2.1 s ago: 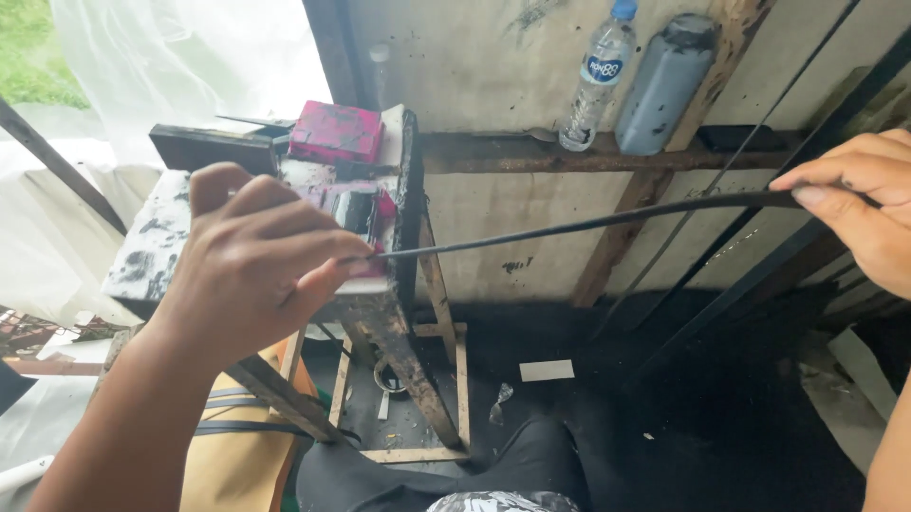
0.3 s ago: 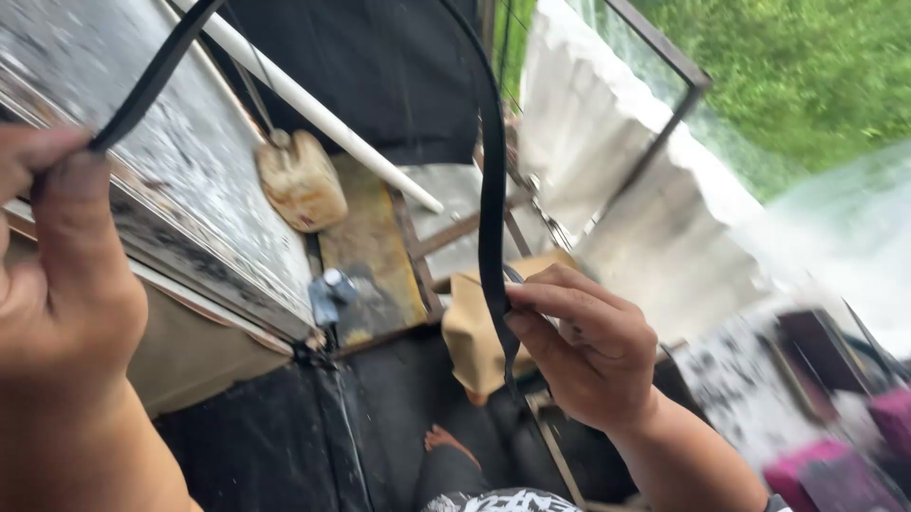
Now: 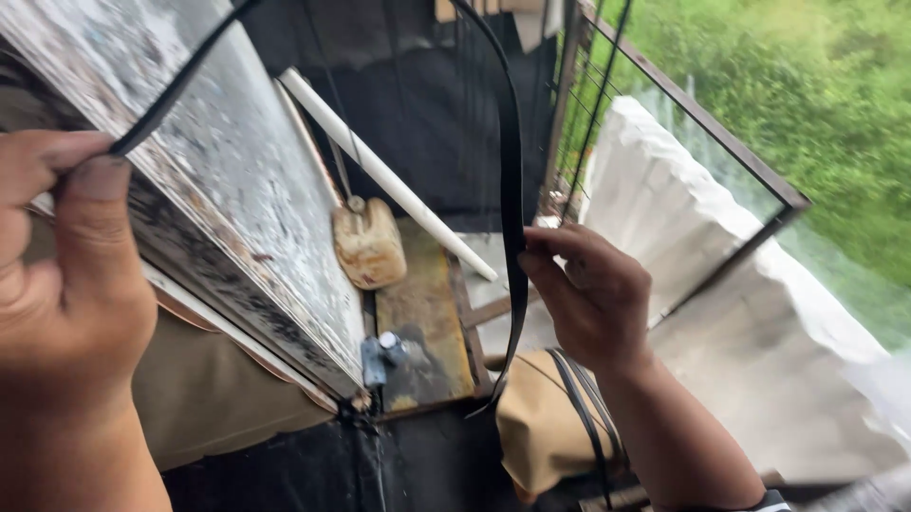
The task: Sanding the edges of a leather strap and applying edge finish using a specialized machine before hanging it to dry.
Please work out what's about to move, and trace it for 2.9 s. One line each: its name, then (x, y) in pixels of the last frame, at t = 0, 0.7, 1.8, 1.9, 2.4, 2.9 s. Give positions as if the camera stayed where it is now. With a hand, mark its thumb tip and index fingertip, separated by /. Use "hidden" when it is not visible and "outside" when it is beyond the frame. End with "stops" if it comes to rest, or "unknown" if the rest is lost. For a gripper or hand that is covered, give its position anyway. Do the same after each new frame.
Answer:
long black leather strap: (475, 20) (363, 75) (326, 52) (328, 51) (324, 31) (327, 29)
left hand: (94, 140)/(95, 127) outside outside outside outside outside
right hand: (527, 257)/(529, 236) (416, 155)/(411, 147) outside outside outside outside

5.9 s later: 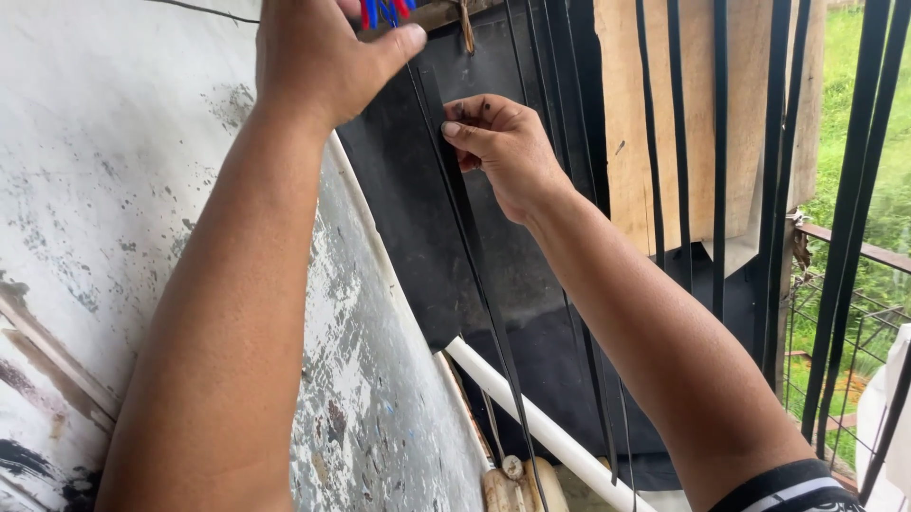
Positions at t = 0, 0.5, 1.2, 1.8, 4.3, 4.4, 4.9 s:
long black leather strap: (488, 306) (502, 300) (513, 282) (503, 295) hidden hidden hidden
blue plastic clothespin: (389, 13) outside (383, 22) (405, 10) hidden hidden hidden
left hand: (428, 32)/(367, 49) (365, 11)/outside (351, 13)/(341, 1) outside/(343, 1) (596, 499)/(589, 499) outside outside
right hand: (445, 128)/(444, 117) (445, 117)/(441, 98) (445, 96)/(434, 71) (450, 93)/(430, 83) outside outside outside

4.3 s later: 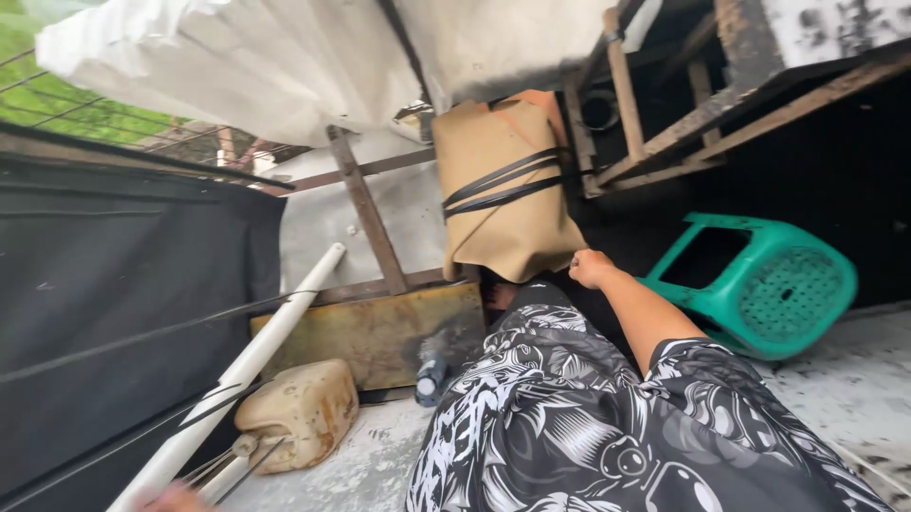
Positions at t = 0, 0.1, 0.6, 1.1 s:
left hand: (208, 475)/(208, 483) (254, 434)/(253, 442) (459, 449)/(444, 442) (514, 416)/(513, 420)
right hand: (574, 270)/(573, 269) (592, 279)/(592, 277) (628, 279)/(623, 281) (650, 229)/(642, 227)

